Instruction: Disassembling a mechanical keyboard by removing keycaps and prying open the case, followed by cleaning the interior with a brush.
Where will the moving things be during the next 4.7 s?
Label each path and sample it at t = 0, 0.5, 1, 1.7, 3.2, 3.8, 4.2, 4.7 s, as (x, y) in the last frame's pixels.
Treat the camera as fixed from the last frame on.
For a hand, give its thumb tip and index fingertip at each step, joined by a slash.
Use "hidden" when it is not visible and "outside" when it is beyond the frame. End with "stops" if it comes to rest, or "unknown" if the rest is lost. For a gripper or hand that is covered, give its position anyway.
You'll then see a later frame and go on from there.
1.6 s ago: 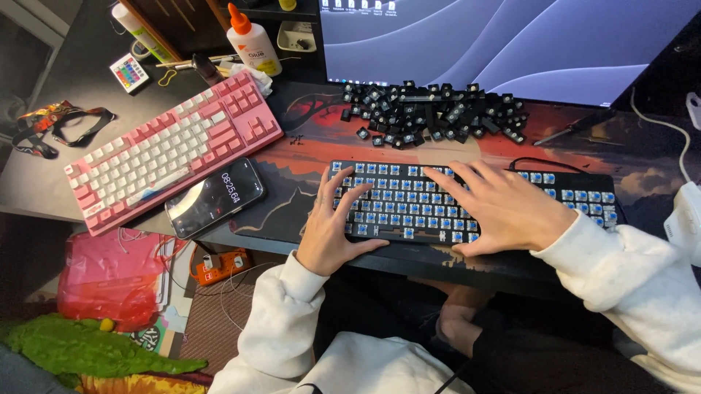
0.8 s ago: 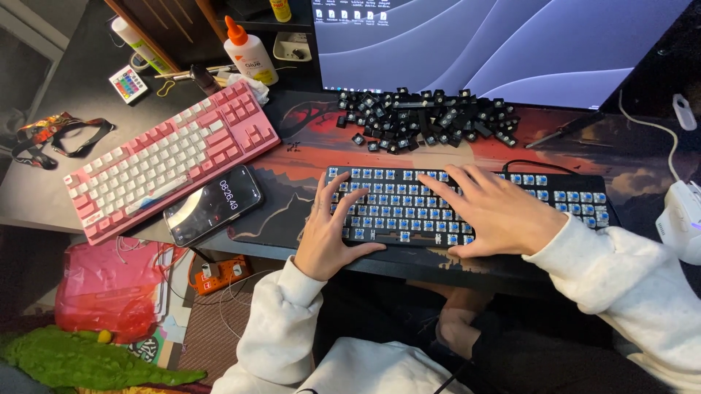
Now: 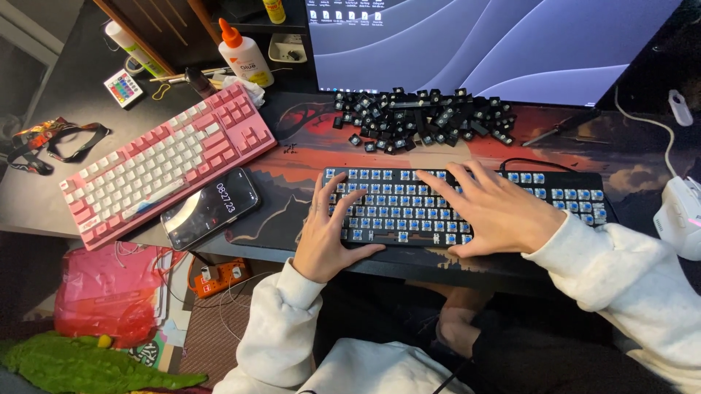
keyboard plate with blue switches and green circuit board: (463, 209) (464, 209) (464, 208) (468, 204) (478, 194) (455, 145) (462, 127) (453, 148)
black keyboard bottom case: hidden hidden hidden hidden (457, 231) (460, 212) (457, 213) (456, 231)
left hand: (382, 249)/(364, 192) (384, 249)/(364, 191) (386, 245)/(364, 191) (383, 241)/(356, 188) (358, 219)/(312, 175) (331, 207)/(323, 181) (321, 212)/(323, 183) (320, 216)/(325, 188)
right hand: (450, 255)/(420, 173) (450, 255)/(418, 169) (488, 260)/(453, 158) (490, 256)/(452, 157) (490, 224)/(460, 184) (485, 139)/(472, 117) (503, 107)/(495, 90) (479, 119)/(471, 107)

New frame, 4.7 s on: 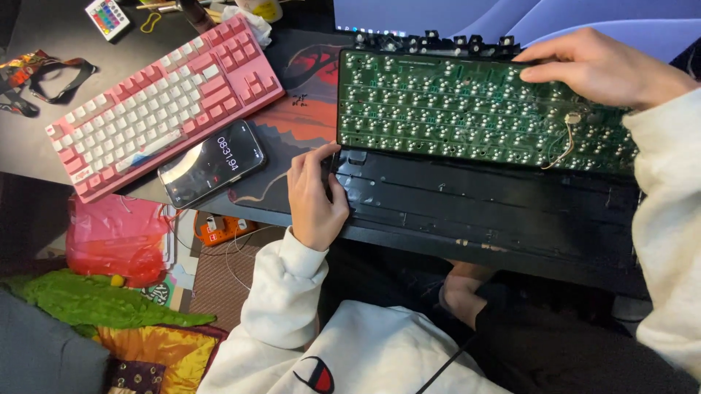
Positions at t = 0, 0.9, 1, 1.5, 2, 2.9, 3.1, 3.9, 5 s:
keyboard plate with blue switches and green circuit board: (487, 109) (504, 111) (508, 110) stops
black keyboard bottom case: (484, 210) (491, 206) (494, 205) (495, 196) stops
left hand: (328, 179)/(336, 149) (385, 226)/(341, 127) (388, 225)/(344, 130) (388, 224)/(347, 133) (385, 229)/(349, 130) (313, 230)/(307, 244) (302, 275)/(301, 269) (299, 293)/(356, 299) (342, 172)/(345, 163)
right hand: (525, 75)/(515, 59) (501, 44)/(549, 68) (499, 42)/(549, 65) (498, 42)/(538, 71) (476, 92)/(475, 94) (426, 263)/(445, 267) (469, 348)/(471, 320) (427, 312)/(434, 326) (417, 299)/(423, 305)

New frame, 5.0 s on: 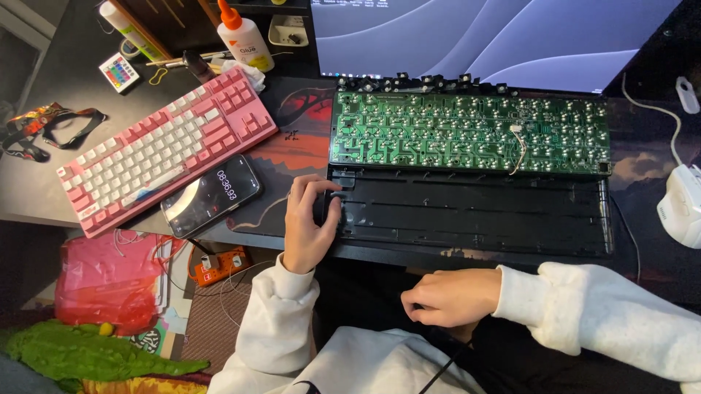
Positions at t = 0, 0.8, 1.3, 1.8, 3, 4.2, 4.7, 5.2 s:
left hand: (335, 197)/(337, 189) (337, 198)/(339, 190) (338, 199)/(340, 191) (338, 200)/(341, 193) (325, 210)/(355, 174) (330, 200)/(350, 173) (308, 192)/(317, 192) (307, 201)/(311, 242)
right hand: (412, 315)/(419, 321) (413, 315)/(420, 322) (414, 316)/(419, 321) (414, 318)/(419, 322) (446, 265)/(467, 275) (517, 168)/(501, 170) unknown

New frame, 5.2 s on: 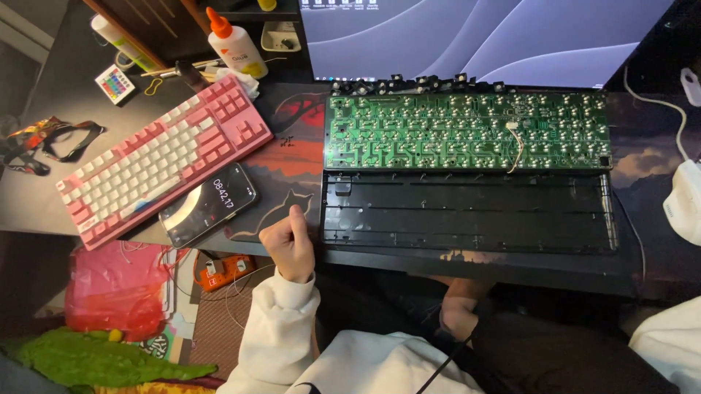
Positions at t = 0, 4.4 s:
left hand: (292, 206)/(298, 248) (310, 215)/(321, 218)

